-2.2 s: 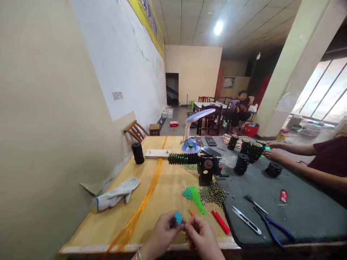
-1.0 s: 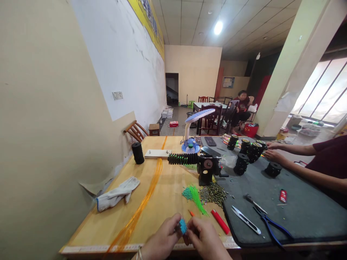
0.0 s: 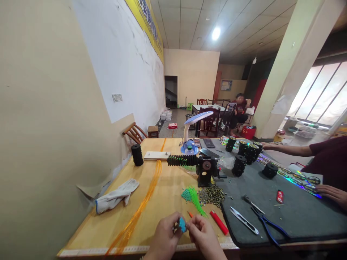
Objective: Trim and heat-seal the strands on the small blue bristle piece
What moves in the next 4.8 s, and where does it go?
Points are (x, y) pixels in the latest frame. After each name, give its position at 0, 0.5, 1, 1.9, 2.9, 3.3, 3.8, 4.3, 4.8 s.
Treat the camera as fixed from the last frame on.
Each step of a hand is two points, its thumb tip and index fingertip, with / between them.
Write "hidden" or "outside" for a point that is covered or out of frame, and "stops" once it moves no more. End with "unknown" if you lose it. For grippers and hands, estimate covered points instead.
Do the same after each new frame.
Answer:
small blue bristle piece: (182, 225) (172, 217) (171, 219) (182, 234) (177, 226) (175, 225) (168, 218) stops
orange-handled awl: (190, 214) (190, 214) (190, 214) (190, 214) (190, 214) (190, 214) (191, 212) (190, 228) (180, 228)
left hand: (185, 227)/(186, 230) (182, 222)/(180, 219) (181, 219)/(179, 226) (178, 234)/(183, 235) (184, 230)/(180, 235) (183, 228)/(179, 234) (175, 218)/(173, 229) stops
right hand: (186, 219)/(190, 227) (182, 224)/(186, 232) (195, 220)/(195, 227) (186, 230)/(188, 237) (183, 228)/(187, 236) (189, 224)/(188, 227) (193, 214)/(193, 221) (191, 216)/(186, 228) (184, 228)/(183, 237)

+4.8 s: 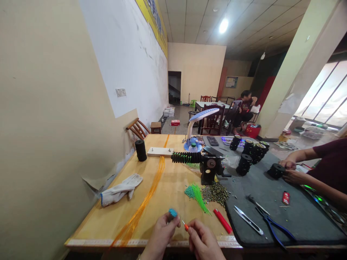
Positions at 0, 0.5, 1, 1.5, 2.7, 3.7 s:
small blue bristle piece: (172, 214) (176, 214) (178, 219) (181, 222) (185, 224) (178, 219)
left hand: (180, 214)/(178, 224) (184, 216)/(181, 226) (185, 221)/(182, 229) (183, 225)/(182, 229) (180, 225)/(183, 225) (186, 219)/(183, 226)
right hand: (188, 226)/(187, 234) (189, 228)/(184, 227) (189, 224)/(185, 223) (188, 228)/(185, 227) (189, 229)/(185, 230) (190, 228)/(189, 236)

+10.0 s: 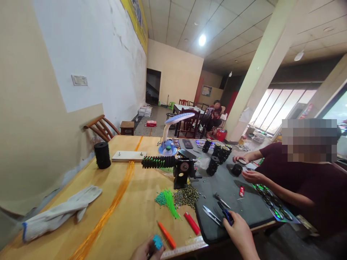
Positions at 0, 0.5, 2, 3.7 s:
long red lighter: (192, 223) (192, 223) (192, 223) (170, 247)
right hand: (226, 217)/(225, 212) (214, 217)/(212, 216) unknown

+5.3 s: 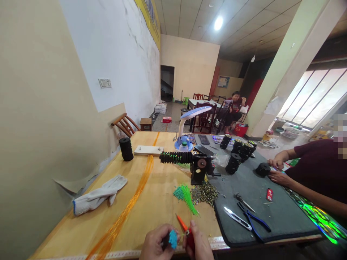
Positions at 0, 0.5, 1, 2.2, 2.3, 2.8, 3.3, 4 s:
small blue bristle piece: (172, 239) hidden hidden (162, 237) (166, 238) (163, 240) (165, 240) (162, 249)
long red lighter: (190, 240) (211, 216) (214, 223) stops
right hand: (191, 223)/(180, 244) (209, 216)/(209, 214) (192, 234)/(187, 219) (179, 240)/(176, 238) (179, 239)/(176, 239) (177, 241)/(174, 243) (176, 241)/(173, 243) (175, 250)/(170, 250)

